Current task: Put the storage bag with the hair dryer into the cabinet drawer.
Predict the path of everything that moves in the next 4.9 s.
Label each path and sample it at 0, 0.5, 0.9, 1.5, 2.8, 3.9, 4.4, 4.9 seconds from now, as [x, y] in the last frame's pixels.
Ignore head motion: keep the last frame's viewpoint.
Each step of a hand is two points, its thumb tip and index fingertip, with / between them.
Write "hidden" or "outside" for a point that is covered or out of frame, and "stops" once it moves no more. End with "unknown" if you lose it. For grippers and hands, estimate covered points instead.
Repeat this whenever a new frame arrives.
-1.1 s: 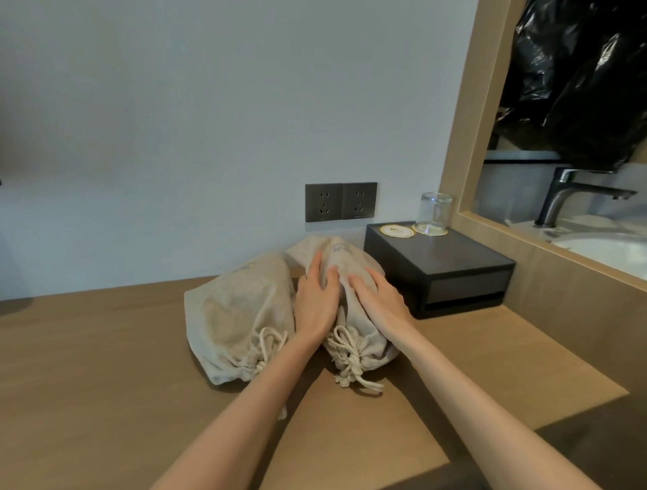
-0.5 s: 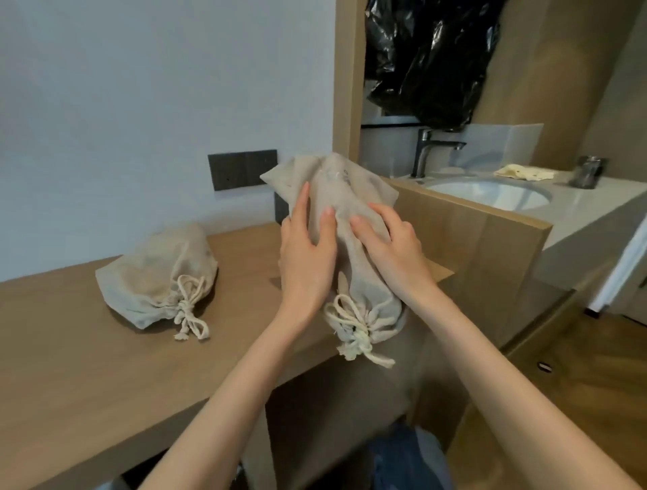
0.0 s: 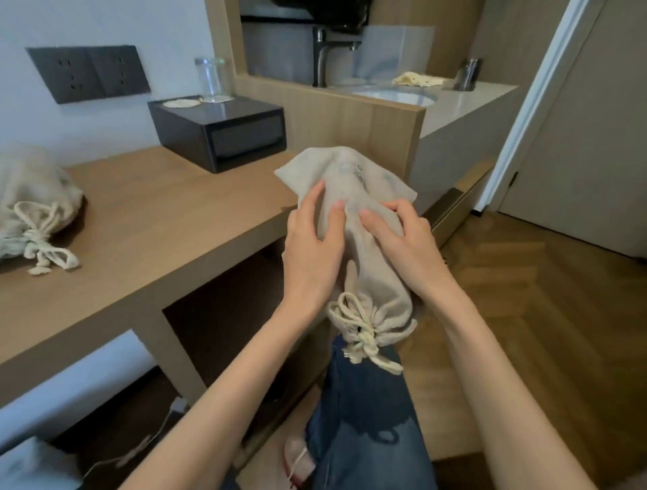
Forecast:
beige drawstring storage bag: [354, 242] [342, 345] [280, 342] [251, 339] [219, 326] stops
beige drawstring storage bag: [30, 207] [30, 207] [30, 207] [30, 207] [30, 207] [30, 207] outside [26, 218]
left hand: [338, 201]/[324, 176] [318, 306]/[313, 285] [257, 325]/[249, 315] [232, 338]/[237, 339] [243, 368]/[234, 359] [134, 230]/[124, 194] outside outside
right hand: [362, 210]/[366, 214] [342, 309]/[350, 304] [276, 321]/[282, 306] [248, 326]/[252, 316] [245, 331]/[243, 318] [193, 217]/[175, 204] [4, 183]/[18, 157] [31, 201]/[21, 171]

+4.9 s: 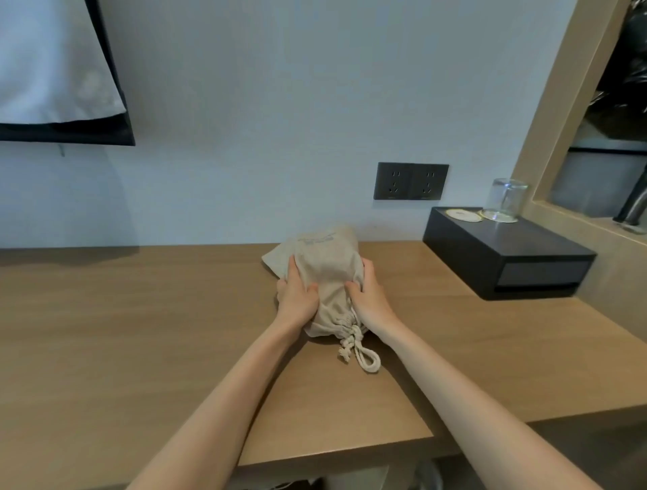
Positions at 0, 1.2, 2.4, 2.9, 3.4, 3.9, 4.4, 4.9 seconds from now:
beige drawstring storage bag: [326, 281] [431, 369] outside outside outside [482, 482] [474, 441] [471, 432]
left hand: [312, 285]/[290, 256] [427, 320]/[422, 305] outside outside/[472, 481] outside outside/[463, 486] [487, 475]/[458, 437] [474, 458]/[452, 423]
right hand: [347, 282]/[350, 256] [464, 323]/[464, 296] outside outside/[516, 479] [505, 484]/[517, 463] outside/[522, 478] [507, 459]/[502, 429] [509, 455]/[508, 431]

